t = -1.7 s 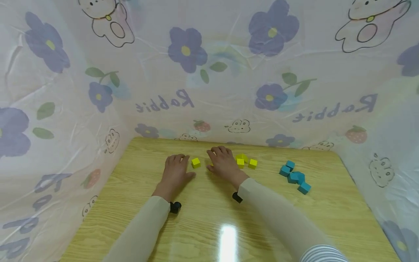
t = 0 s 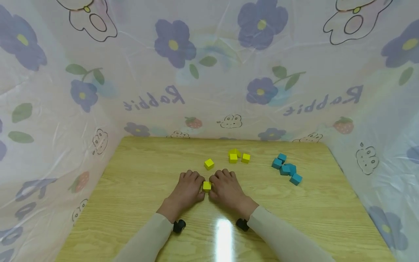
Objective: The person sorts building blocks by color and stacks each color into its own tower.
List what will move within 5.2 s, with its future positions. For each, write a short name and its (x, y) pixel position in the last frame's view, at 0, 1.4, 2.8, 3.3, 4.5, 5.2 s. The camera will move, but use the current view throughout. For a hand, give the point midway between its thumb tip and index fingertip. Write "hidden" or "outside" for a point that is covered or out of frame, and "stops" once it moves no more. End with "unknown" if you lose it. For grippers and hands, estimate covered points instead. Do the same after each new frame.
yellow cube: (209, 164) (209, 164) (229, 173) (225, 181) (216, 184) (216, 185)
right hand: (213, 187) (219, 169) (235, 173) (231, 182) (222, 185) (222, 186)

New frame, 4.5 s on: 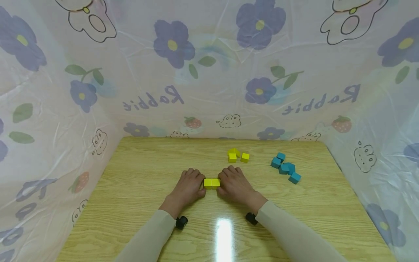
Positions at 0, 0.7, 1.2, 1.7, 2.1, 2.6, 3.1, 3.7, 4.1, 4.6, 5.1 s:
yellow cube: (232, 158) (232, 158) (232, 158) (232, 158) (232, 157) (232, 158) (230, 159) (226, 160) (224, 163) (223, 165) (217, 171)
right hand: (222, 184) (222, 185) (222, 185) (237, 162) (239, 158) (239, 160) (237, 160) (232, 160) (231, 163) (230, 164) (223, 171)

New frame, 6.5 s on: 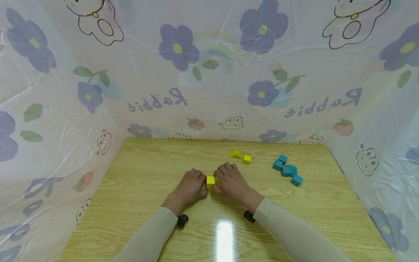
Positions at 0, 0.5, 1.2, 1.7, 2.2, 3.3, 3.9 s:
yellow cube: (247, 159) (247, 159) (247, 159) (247, 159) (247, 160) (240, 164) (231, 169)
right hand: (216, 182) (216, 182) (231, 167) (255, 160) (254, 161) (247, 164) (237, 170)

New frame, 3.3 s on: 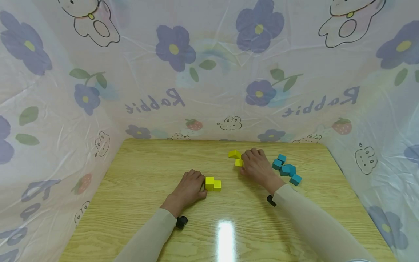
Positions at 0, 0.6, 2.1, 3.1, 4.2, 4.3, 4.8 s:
yellow cube: (239, 164) (229, 170) (217, 182) stops
right hand: (246, 164) (236, 170) (223, 183) (223, 183) (243, 155) stops

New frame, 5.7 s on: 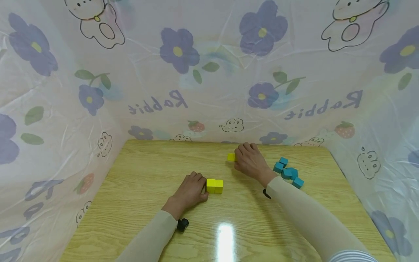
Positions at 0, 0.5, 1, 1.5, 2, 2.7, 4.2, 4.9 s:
yellow triangular block: (232, 157) (229, 160) (222, 166) (215, 176) (213, 180) stops
right hand: (241, 159) (237, 163) (230, 168) (222, 177) (220, 180) (219, 181) (219, 181) (225, 176)

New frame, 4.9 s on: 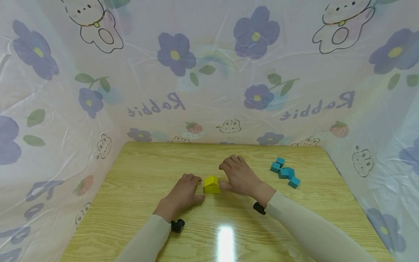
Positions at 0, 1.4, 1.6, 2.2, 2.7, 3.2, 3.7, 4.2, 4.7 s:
blue cube: (276, 167) (276, 167) (276, 167) (277, 166) (275, 169) (261, 175) (253, 188) stops
left hand: (205, 190) (264, 173) (269, 171) (275, 167) (273, 168) (258, 175) (250, 187) (249, 191) (248, 190)
right hand: (222, 176) (290, 171) (291, 170) (283, 168) (280, 170) (265, 176) (258, 189) stops

